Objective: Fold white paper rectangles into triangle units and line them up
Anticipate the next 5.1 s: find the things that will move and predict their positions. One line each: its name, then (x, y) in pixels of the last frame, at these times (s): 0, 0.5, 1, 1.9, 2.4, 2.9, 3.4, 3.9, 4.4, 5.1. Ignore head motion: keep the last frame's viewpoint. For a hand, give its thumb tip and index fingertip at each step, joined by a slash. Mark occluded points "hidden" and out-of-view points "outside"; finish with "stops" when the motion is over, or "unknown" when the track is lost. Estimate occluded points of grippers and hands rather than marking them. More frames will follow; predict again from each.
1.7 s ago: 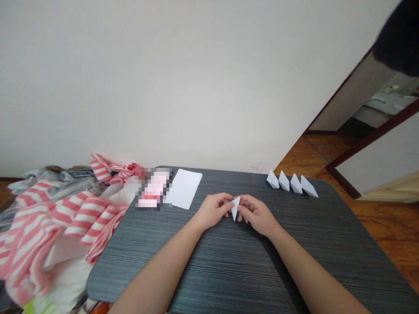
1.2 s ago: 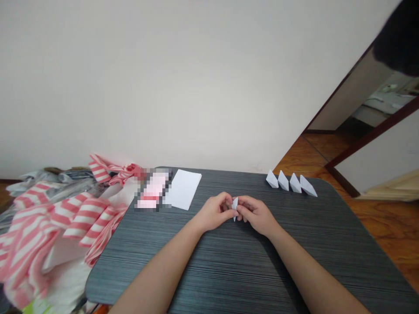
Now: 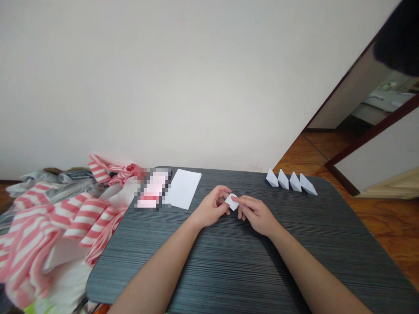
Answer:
white folded paper boat: (232, 201) (233, 201) (232, 204) (234, 206) (235, 208) (235, 210) (234, 211) (233, 214) (234, 204) (233, 195)
left hand: (232, 205)/(231, 193) (236, 208)/(236, 209) (234, 208)/(235, 214) (236, 211)/(234, 219) (238, 213)/(232, 221) (235, 208)/(234, 218) (234, 206)/(235, 215) (234, 204)/(229, 218) (228, 197)/(227, 210) (220, 188)/(219, 191)
right hand: (242, 206)/(231, 199) (238, 207)/(235, 194) (238, 205)/(238, 212) (238, 206)/(237, 210) (238, 206)/(237, 210) (237, 206)/(236, 210) (237, 206)/(239, 212) (236, 208)/(237, 215) (243, 200)/(242, 208) (248, 194)/(247, 196)

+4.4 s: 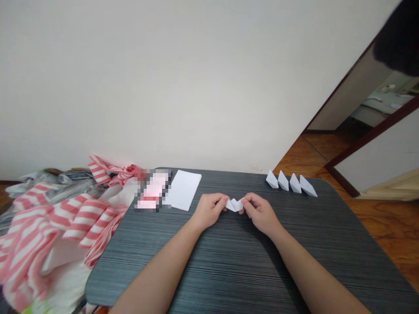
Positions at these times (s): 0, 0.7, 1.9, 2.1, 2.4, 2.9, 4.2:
white folded paper boat: (234, 206) (233, 196) (237, 200) stops
left hand: (228, 199)/(227, 211) (220, 189)/(219, 192) (228, 197)/(225, 199) (228, 197)/(225, 198) (234, 206)/(232, 201) (234, 206)/(233, 205) (234, 205)/(233, 211)
right hand: (243, 202)/(242, 209) (248, 195)/(247, 197) (240, 203)/(239, 211) (240, 202)/(240, 211) (239, 205)/(241, 213) (237, 207)/(236, 211) (239, 206)/(240, 211)

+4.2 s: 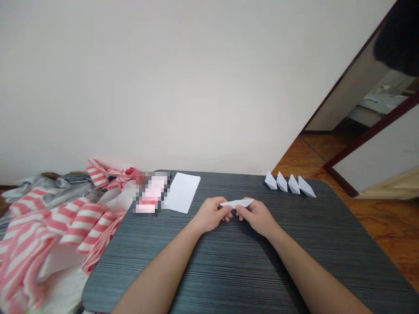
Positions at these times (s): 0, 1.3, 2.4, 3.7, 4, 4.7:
right hand: (238, 207)/(239, 213) (239, 206)/(239, 210) (247, 198)/(243, 208) (240, 207)/(235, 207) (239, 208)/(235, 207) (239, 206)/(239, 205)

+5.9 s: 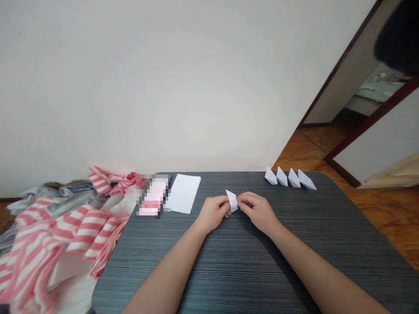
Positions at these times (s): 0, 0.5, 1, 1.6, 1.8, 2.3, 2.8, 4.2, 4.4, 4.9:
white folded paper boat: (232, 201) (233, 203) (233, 203) (233, 203) (232, 204) (233, 205) (235, 204) (260, 175) stops
left hand: (230, 205)/(236, 208) (231, 206)/(237, 207) (231, 206)/(236, 209) (230, 205)/(235, 206) (232, 206)/(235, 208) (233, 208)/(236, 207) (231, 205)/(237, 210) (227, 201)/(230, 199) stops
right hand: (242, 203)/(237, 206) (241, 203)/(237, 205) (241, 205)/(237, 207) (240, 207)/(237, 208) (240, 207)/(237, 208) (240, 208)/(236, 210) (244, 201)/(239, 196) (265, 184)/(263, 181) (265, 184)/(263, 181) (261, 185)/(260, 181)

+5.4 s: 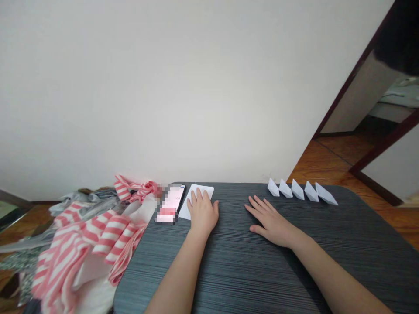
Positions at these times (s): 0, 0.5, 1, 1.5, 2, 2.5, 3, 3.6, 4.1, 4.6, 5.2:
white paper sheet: (198, 199) (198, 200) (199, 200) (197, 197) (210, 187) (246, 207) (247, 213) (244, 215) (246, 211) stops
left hand: (217, 202)/(207, 191) (211, 202)/(206, 200) (209, 200)/(204, 202) (203, 198)/(202, 202) (202, 191)/(201, 191) (232, 203)/(232, 204) (232, 206)/(235, 203) (236, 207)/(232, 200) (237, 208)/(235, 199) (236, 207)/(236, 210) (235, 207)/(236, 210)

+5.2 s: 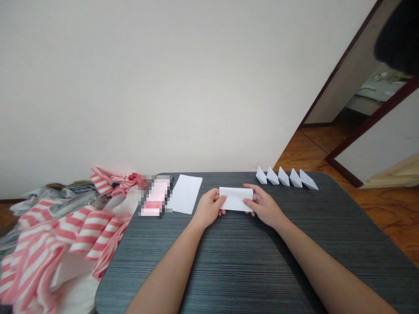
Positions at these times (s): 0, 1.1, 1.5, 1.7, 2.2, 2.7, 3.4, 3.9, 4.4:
white paper sheet: (236, 199) (236, 201) (236, 202) (237, 203) (237, 205) (238, 206) (239, 209) (241, 214) (242, 216)
left hand: (226, 196)/(226, 199) (226, 198)/(228, 199) (226, 198)/(228, 200) (227, 199)/(229, 201) (228, 200)/(229, 202) (228, 201)/(230, 202) (230, 203)/(231, 206) (233, 206)/(230, 211) (234, 206)/(231, 212)
right hand: (245, 200)/(244, 186) (247, 197)/(246, 200) (247, 198)/(245, 199) (247, 198)/(245, 198) (247, 198)/(244, 200) (248, 196)/(244, 201) (246, 199)/(243, 202) (242, 203)/(238, 206) (241, 203)/(238, 209)

